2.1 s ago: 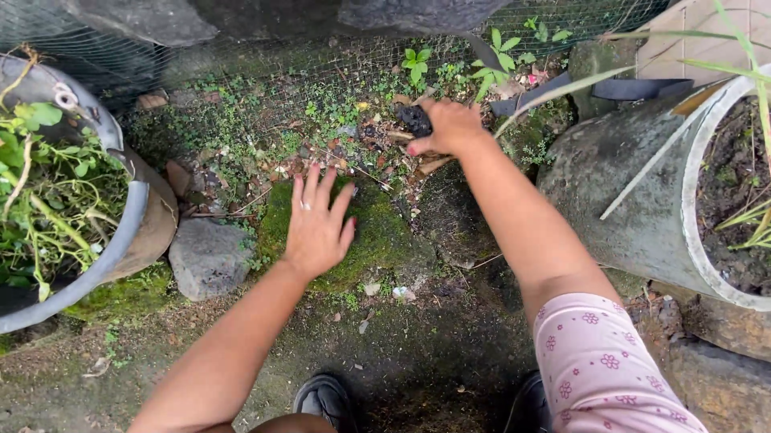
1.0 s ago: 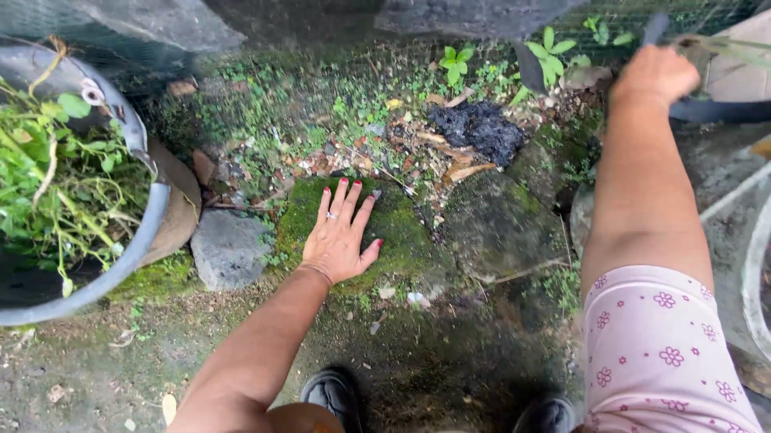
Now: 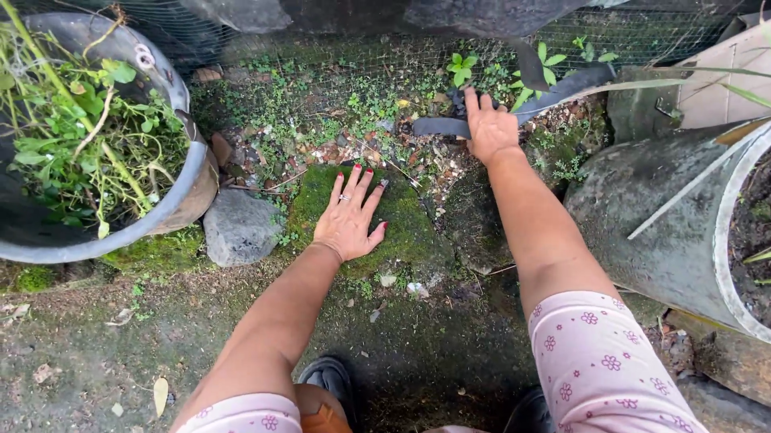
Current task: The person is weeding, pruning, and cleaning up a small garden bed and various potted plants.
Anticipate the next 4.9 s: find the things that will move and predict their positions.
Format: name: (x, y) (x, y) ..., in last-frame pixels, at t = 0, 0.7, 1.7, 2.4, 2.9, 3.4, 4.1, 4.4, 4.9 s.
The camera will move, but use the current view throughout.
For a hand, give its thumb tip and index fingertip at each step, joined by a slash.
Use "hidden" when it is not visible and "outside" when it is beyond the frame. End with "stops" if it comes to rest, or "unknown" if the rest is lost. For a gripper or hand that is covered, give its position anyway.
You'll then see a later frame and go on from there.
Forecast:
dark grey rubber strap: (524, 108) (531, 95) (458, 133) (616, 166) (764, 217) (694, 184) (658, 78) (667, 71) hidden
bundle of black debris and dry leaves: (465, 111) (507, 113) (462, 140) (534, 156) (558, 210) (532, 194) (572, 111) (566, 129) outside
left hand: (384, 226)/(379, 185) (383, 223)/(377, 184) (382, 213)/(378, 175) (416, 186)/(414, 198) (449, 177)/(472, 152) (461, 171)/(477, 154) (409, 91)/(427, 94) (425, 124)/(449, 132) (408, 22)/(505, 1)
right hand: (471, 147)/(471, 85) (525, 126)/(547, 46) (466, 160)/(445, 143) (534, 175)/(530, 88) (583, 241)/(573, 165) (553, 193)/(539, 153) (597, 116)/(577, 80) (617, 131)/(589, 100) outside

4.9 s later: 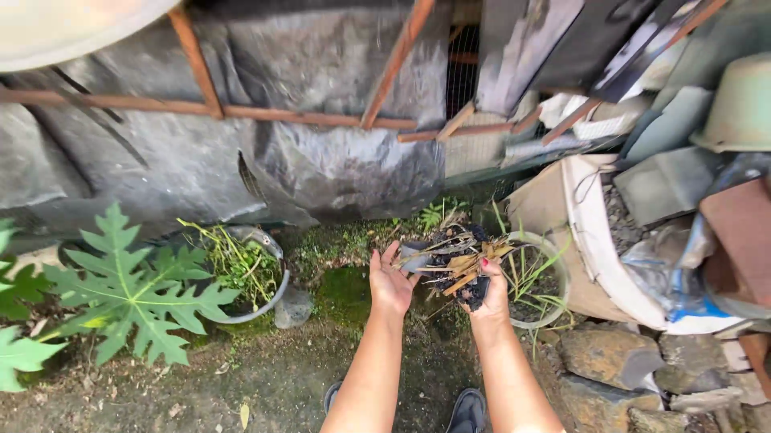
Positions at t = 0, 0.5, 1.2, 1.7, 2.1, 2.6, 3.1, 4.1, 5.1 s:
bundle of black debris and dry leaves: (460, 262) (470, 218) outside hidden hidden hidden hidden hidden hidden
left hand: (375, 252)/(398, 242) (302, 219)/(345, 197) outside outside outside (606, 282)/(618, 291) outside outside outside
right hand: (482, 261)/(474, 245) (501, 224)/(491, 190) outside outside outside (639, 322)/(644, 310) outside outside outside

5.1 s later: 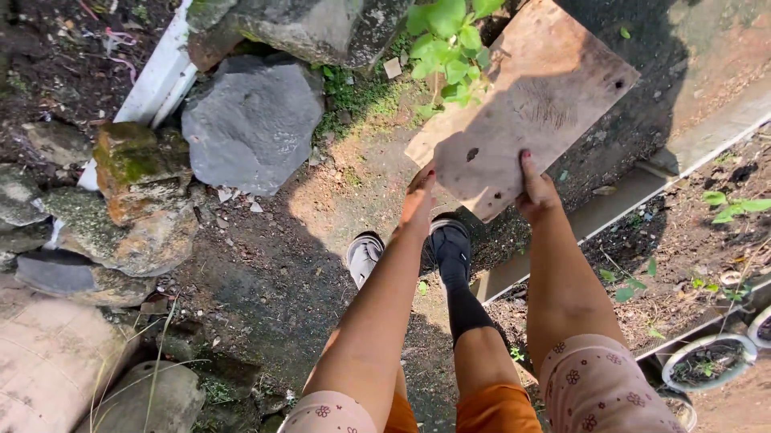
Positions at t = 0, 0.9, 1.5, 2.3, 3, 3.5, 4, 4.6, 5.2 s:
small wooden stool: (524, 108) outside outside outside outside outside stops
left hand: (433, 174)/(433, 162) (315, 391)/(311, 374) outside outside outside outside outside outside outside
right hand: (524, 151)/(520, 152) (373, 371)/(373, 372) outside outside outside outside outside outside outside

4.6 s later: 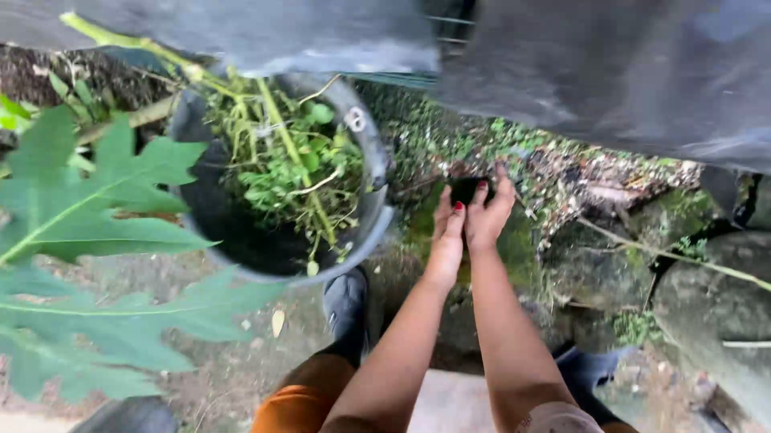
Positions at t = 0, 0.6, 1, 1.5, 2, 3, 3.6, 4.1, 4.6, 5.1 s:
handful of leafy green weeds: hidden (665, 186) (665, 186) (665, 186) (665, 186) (676, 188) (645, 185) (619, 183) (610, 164) (611, 151)
left hand: (462, 209)/(449, 190) (515, 219)/(499, 189) (505, 212)/(485, 182) (464, 224)/(448, 196) (458, 206)/(441, 179) (474, 219)/(466, 191) (468, 222)/(463, 195) (464, 215)/(458, 187) (460, 215)/(454, 189) (458, 220)/(452, 193)
right hand: (485, 186)/(500, 166) (527, 202)/(534, 188) (556, 221)/(564, 204) (620, 236)/(624, 230) (672, 200)/(672, 200) (649, 179)/(658, 173) (594, 148)/(626, 139) (620, 154)/(628, 148) (610, 148)/(611, 143) (604, 137)/(602, 139)

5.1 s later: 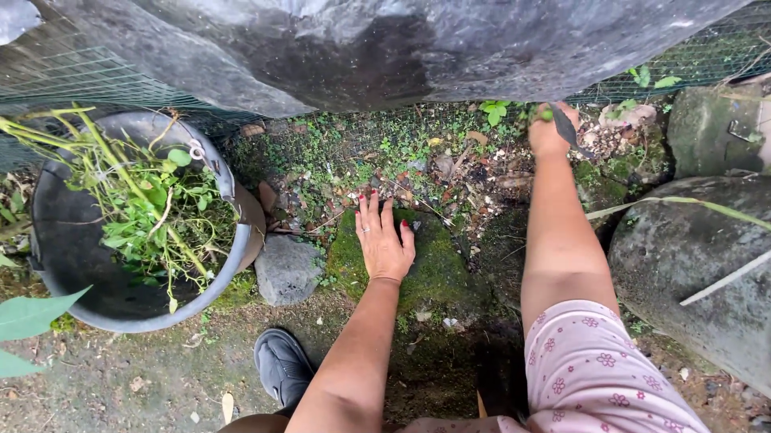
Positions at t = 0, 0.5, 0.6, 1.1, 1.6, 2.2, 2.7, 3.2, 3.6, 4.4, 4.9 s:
handful of leafy green weeds: (542, 115) (534, 117) (534, 121) (513, 125) (512, 127) (517, 115) (511, 138) (565, 123) (509, 115) (515, 131) (502, 122)
right hand: (541, 109)/(539, 111) (528, 108)/(534, 107) (530, 103)/(535, 103) (504, 116)/(510, 111) (518, 118)/(515, 114) (521, 111)/(521, 104) (498, 135)/(511, 131) (562, 115)/(562, 106) (514, 115)/(512, 108) (491, 131)/(491, 126) (484, 116)/(485, 114)

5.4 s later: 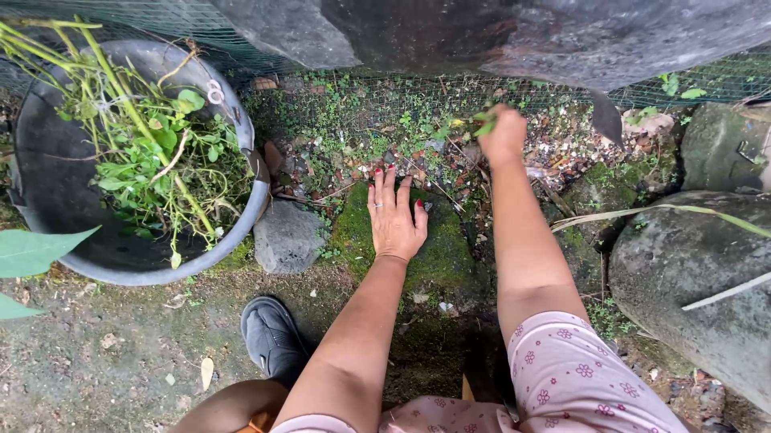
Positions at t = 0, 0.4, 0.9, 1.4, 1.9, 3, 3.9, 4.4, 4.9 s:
handful of leafy green weeds: (479, 124) (413, 91) hidden hidden hidden (176, 225) stops
small tuft of weeds and twigs: hidden hidden hidden hidden hidden (474, 122) (493, 122) (471, 134) (458, 138)
left hand: (416, 204)/(405, 178) (424, 196)/(412, 168) (335, 174)/(341, 156) (293, 175)/(265, 125) (339, 154)/(324, 119) (351, 153)/(335, 107) (338, 150)/(317, 118) (334, 147)/(314, 110) (329, 143)/(308, 123)
right hand: (495, 120)/(493, 112) (366, 101)/(369, 97) (206, 116)/(182, 96) (414, 160)/(403, 153) (359, 127)/(351, 123) (463, 136)/(480, 117) (498, 128)/(502, 120) (474, 125)/(469, 122) (456, 133)/(452, 132)

